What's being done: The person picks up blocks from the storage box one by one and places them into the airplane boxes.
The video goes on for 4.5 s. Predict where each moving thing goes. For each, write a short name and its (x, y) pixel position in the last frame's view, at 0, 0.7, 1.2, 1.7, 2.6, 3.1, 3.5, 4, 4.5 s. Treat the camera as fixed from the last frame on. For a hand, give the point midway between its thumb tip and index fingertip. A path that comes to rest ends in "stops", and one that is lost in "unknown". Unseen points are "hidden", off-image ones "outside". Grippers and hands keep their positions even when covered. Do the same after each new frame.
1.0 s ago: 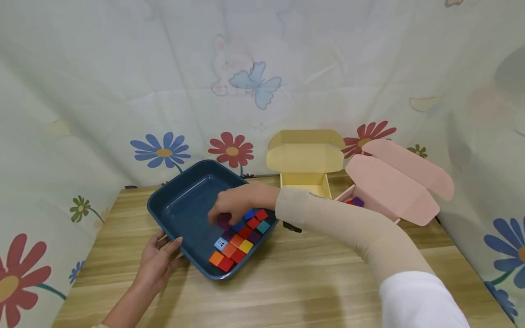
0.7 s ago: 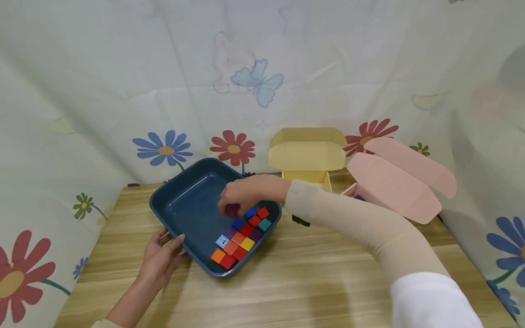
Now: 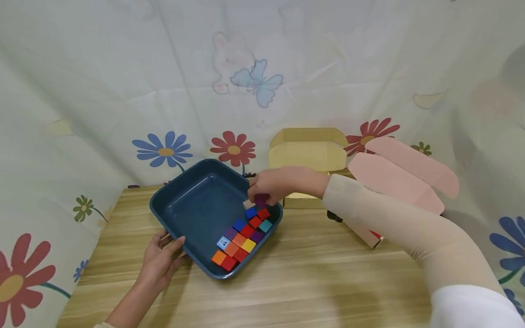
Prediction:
magenta-purple block: (262, 200) (304, 194) (333, 195) (363, 199) hidden hidden (368, 208) stops
right hand: (255, 203) (296, 198) (326, 200) (355, 203) (355, 207) (350, 204) (325, 181) (260, 192) (225, 219)

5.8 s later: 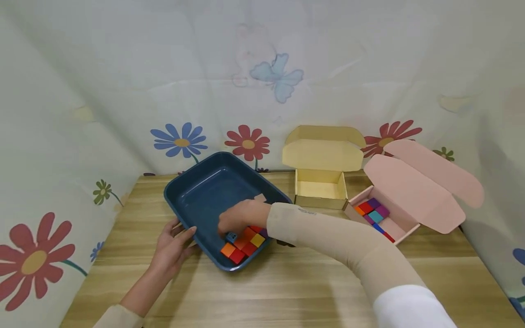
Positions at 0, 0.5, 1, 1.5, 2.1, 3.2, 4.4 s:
light blue printed block: (231, 237) (231, 237) (231, 237) (231, 235) (238, 230) (259, 213) (340, 207)
right hand: (228, 238) (228, 240) (229, 240) (227, 237) (235, 231) (254, 216) (332, 208)

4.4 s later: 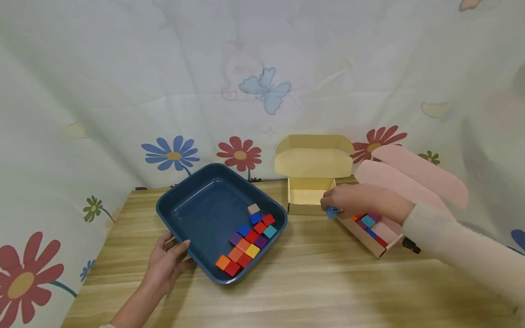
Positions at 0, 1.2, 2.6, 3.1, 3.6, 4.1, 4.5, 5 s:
light blue printed block: (332, 212) (379, 226) (373, 227) stops
right hand: (324, 214) (373, 231) (352, 217) (300, 207) (252, 218) (228, 228) (228, 239) (231, 242)

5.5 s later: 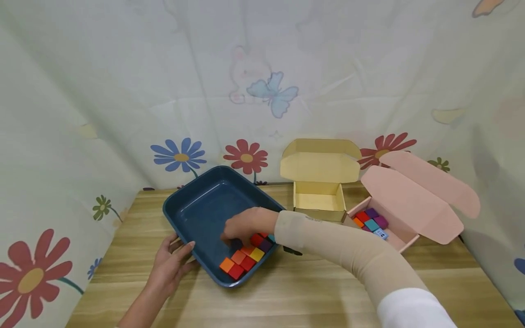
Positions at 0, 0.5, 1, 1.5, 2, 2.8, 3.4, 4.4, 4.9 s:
dark purple block: (235, 244) (235, 237) (240, 225) (259, 214) (303, 212) (362, 220) (387, 231) stops
right hand: (236, 246) (232, 239) (234, 228) (252, 218) (294, 214) (352, 221) (374, 231) (356, 218) (294, 209)

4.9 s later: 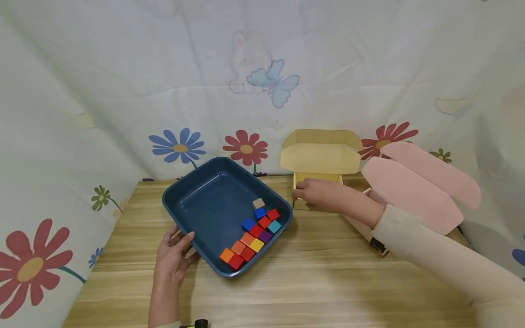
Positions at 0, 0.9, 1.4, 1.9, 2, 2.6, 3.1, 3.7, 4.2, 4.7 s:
orange block: (226, 255) (226, 255) (226, 255) (226, 255) (226, 255) (227, 253) (225, 247) (239, 226) (264, 212) (290, 207)
right hand: (295, 201) (223, 231) (222, 253) (225, 258) (226, 257) (225, 256) (223, 249) (235, 230) (258, 215) (285, 209)

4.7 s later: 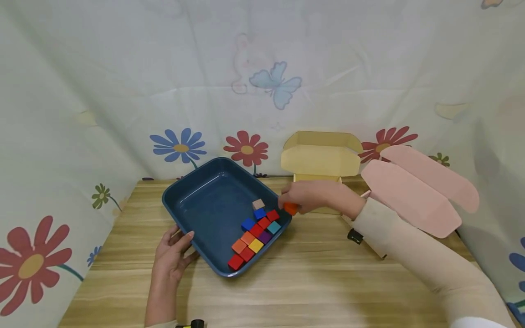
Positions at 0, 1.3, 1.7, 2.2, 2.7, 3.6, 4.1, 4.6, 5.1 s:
orange block: (290, 208) (368, 219) (389, 225) (389, 233) (388, 236) hidden hidden hidden (390, 238)
right hand: (285, 209) (356, 217) (378, 231) (376, 234) (376, 236) (305, 212) (263, 213) (242, 222) (241, 229)

